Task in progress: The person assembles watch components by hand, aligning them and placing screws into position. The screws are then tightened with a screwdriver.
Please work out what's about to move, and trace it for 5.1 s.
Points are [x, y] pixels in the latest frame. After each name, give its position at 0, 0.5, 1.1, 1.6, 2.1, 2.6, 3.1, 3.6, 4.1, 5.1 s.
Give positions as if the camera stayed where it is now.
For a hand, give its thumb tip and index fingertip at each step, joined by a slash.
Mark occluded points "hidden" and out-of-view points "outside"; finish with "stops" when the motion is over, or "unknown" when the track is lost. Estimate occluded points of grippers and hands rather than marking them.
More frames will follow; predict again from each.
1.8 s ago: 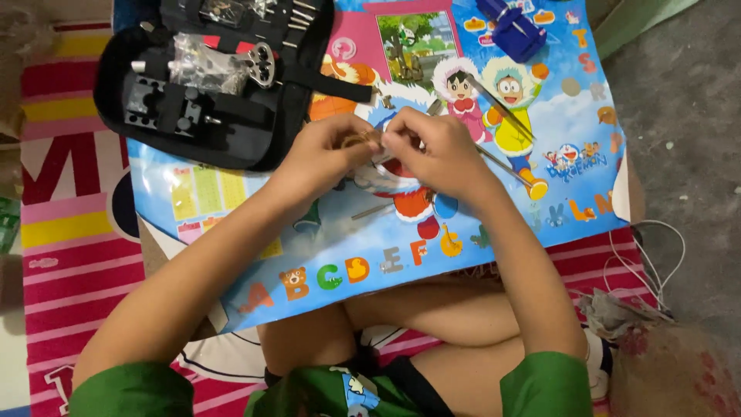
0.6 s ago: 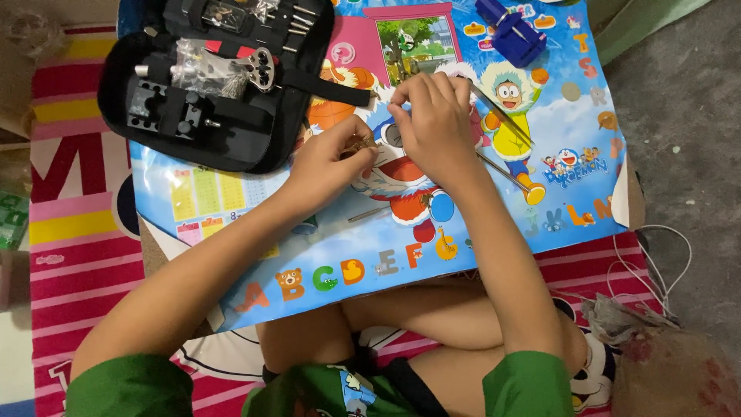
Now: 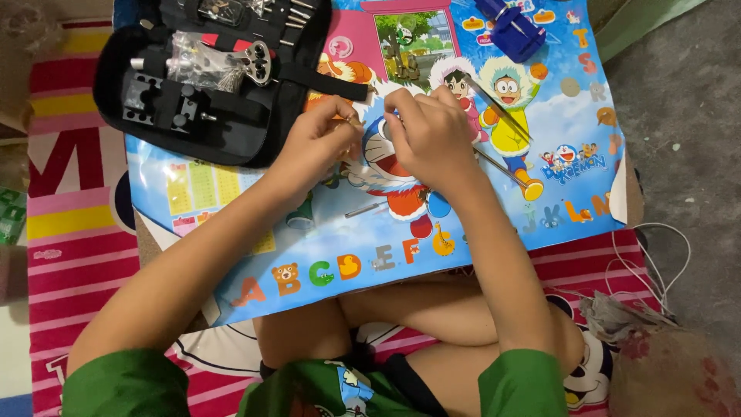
gold metal wristwatch: [345, 123] [343, 125] [341, 126] [344, 128] [345, 134] [346, 134] [351, 136] [346, 136] stops
left hand: [358, 133]/[361, 131] [356, 134]/[361, 133] [360, 135]/[355, 133] [361, 138]/[357, 135] [362, 142]/[363, 140] [363, 143]/[366, 142] stops
right hand: [385, 112]/[386, 111] [395, 114]/[380, 120] [450, 83]/[427, 77] [473, 96]/[481, 78] [439, 81]/[432, 70] [395, 127]/[380, 114] [385, 106]/[378, 98] [391, 102]/[393, 92] [407, 95]/[385, 80] [376, 112]/[394, 110]

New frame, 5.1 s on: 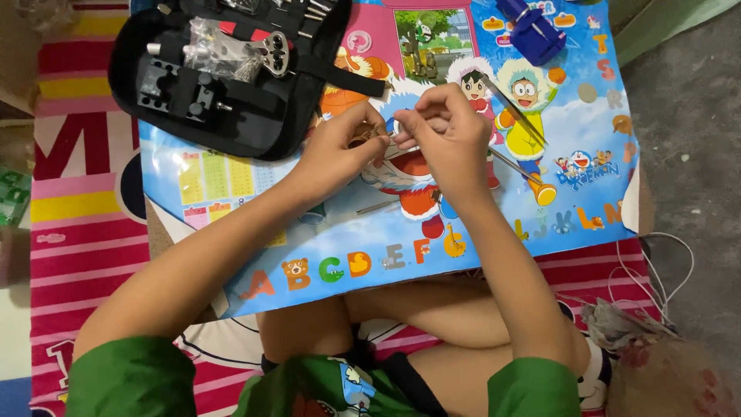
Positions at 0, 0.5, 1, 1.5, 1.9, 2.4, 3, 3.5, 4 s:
gold metal wristwatch: [366, 133] [369, 129] [368, 131] [371, 136] [376, 141] [373, 142] [379, 142] [377, 135] [367, 147]
left hand: [384, 143]/[388, 142] [383, 138]/[388, 142] [387, 134]/[387, 138] [396, 140]/[385, 130] [398, 144]/[384, 127] [394, 149]/[401, 150] [388, 151]/[395, 147] [389, 139]/[395, 136] [381, 131]/[368, 127]
right hand: [401, 109]/[419, 108] [390, 120]/[398, 118] [388, 132]/[390, 109] [397, 122]/[394, 114] [404, 122]/[396, 115] [408, 118]/[404, 107] [410, 122]/[405, 119] [407, 124]/[402, 122] [397, 132]/[394, 127]

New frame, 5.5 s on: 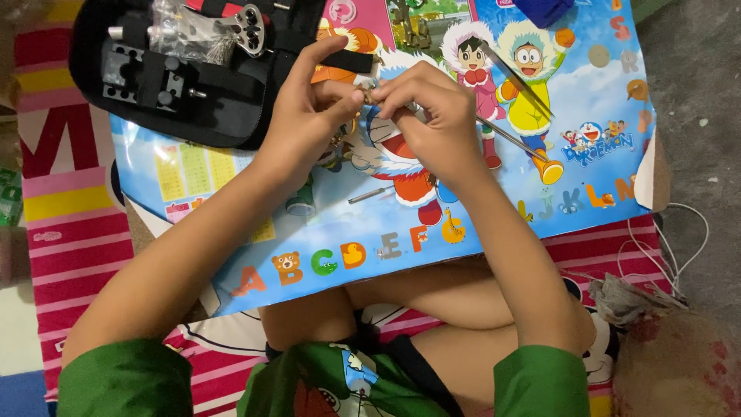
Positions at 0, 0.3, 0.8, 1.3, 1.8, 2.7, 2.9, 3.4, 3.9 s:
gold metal wristwatch: [351, 119] [349, 122] [347, 122] [346, 129] [348, 130] [351, 116] [348, 113] [347, 104] [358, 101]
left hand: [360, 102]/[343, 43] [359, 102]/[359, 96] [359, 104]/[366, 100] [360, 107]/[364, 109] [363, 110]/[369, 109] [365, 115]/[362, 105] [363, 105]/[367, 104] [365, 101]/[363, 79] [374, 118]/[363, 92]
right hand: [387, 110]/[385, 118] [387, 105]/[387, 114] [389, 110]/[384, 117] [387, 112]/[381, 122] [381, 104]/[380, 80] [377, 106]/[378, 102] [373, 99]/[370, 96] [375, 95]/[370, 85] [384, 102]/[379, 85]

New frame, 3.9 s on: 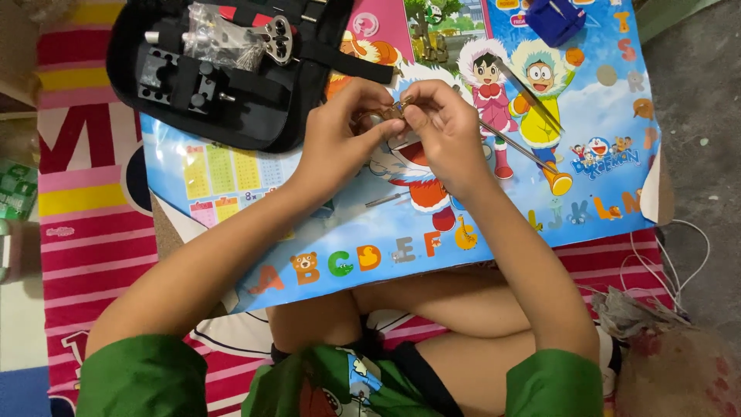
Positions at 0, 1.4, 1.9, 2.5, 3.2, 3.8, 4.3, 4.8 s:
gold metal wristwatch: [382, 114] [375, 115] [373, 119] [369, 117] stops
left hand: [397, 129]/[388, 105] [391, 117]/[391, 111] [389, 121]/[391, 119] [388, 118]/[389, 117] [387, 117]/[391, 114] [390, 117]/[392, 117] stops
right hand: [406, 115]/[403, 99] [402, 115]/[405, 103] [403, 120]/[404, 115] [407, 114]/[405, 108] [497, 89]/[486, 75] [444, 105]/[437, 109] [437, 109]/[431, 117] [424, 109]/[425, 102]

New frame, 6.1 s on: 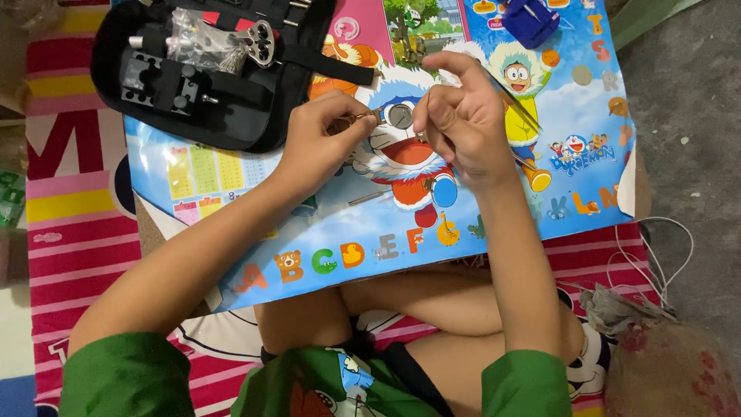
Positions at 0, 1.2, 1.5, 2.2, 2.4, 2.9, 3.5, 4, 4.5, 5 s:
gold metal wristwatch: [351, 122] [368, 141] [367, 140] [367, 141] [366, 141] [366, 141] [359, 135] [363, 141] [361, 143] [356, 134]
left hand: [371, 124]/[369, 128] [384, 145]/[382, 141] [383, 144]/[383, 139] [382, 146]/[383, 140] [383, 145]/[382, 141] [383, 144]/[381, 140] [378, 138]/[378, 135] [373, 143]/[378, 145] [385, 155]/[380, 153] [373, 130]/[370, 126]
right hand: [430, 99]/[427, 60] [388, 119]/[391, 122] [388, 117]/[392, 122] [386, 118]/[391, 125] [387, 119]/[392, 125] [384, 119]/[389, 126] [402, 132]/[387, 123] [391, 144]/[393, 136] [394, 151]/[400, 148] [483, 103]/[480, 100]

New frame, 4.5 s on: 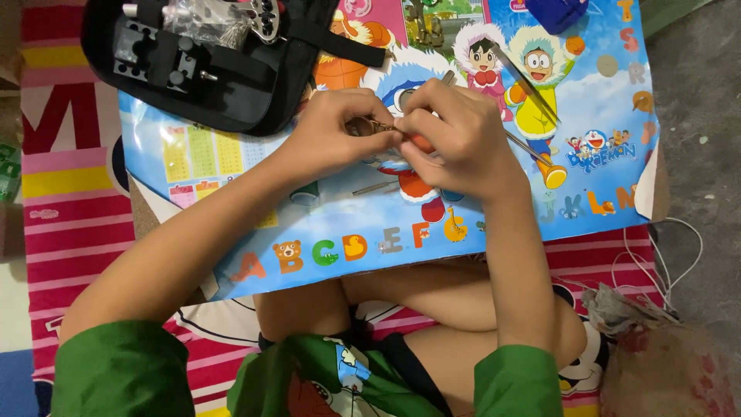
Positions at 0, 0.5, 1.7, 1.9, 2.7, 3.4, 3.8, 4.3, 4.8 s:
gold metal wristwatch: [368, 126] [363, 115] [361, 105] [361, 106] [351, 101] [351, 102] [353, 101] [344, 97] [351, 82]
small watchmaker's hammer: [511, 138] [511, 138] [419, 124] [427, 97] [413, 107] [407, 113] [412, 114] [425, 99] [479, 94]
left hand: [393, 140]/[389, 138] [382, 112]/[379, 108] [369, 98]/[366, 99] [367, 100]/[366, 99] [367, 102]/[361, 103] [366, 105]/[364, 101] [367, 104]/[362, 102] [369, 99]/[365, 97] [354, 54]/[357, 79]
right hand: [403, 137]/[411, 133] [502, 86]/[499, 84] [425, 119]/[426, 122] [430, 100]/[429, 91] [427, 106]/[418, 90] [430, 120]/[413, 96] [420, 115]/[413, 98] [436, 104]/[430, 85] [486, 97]/[493, 98]

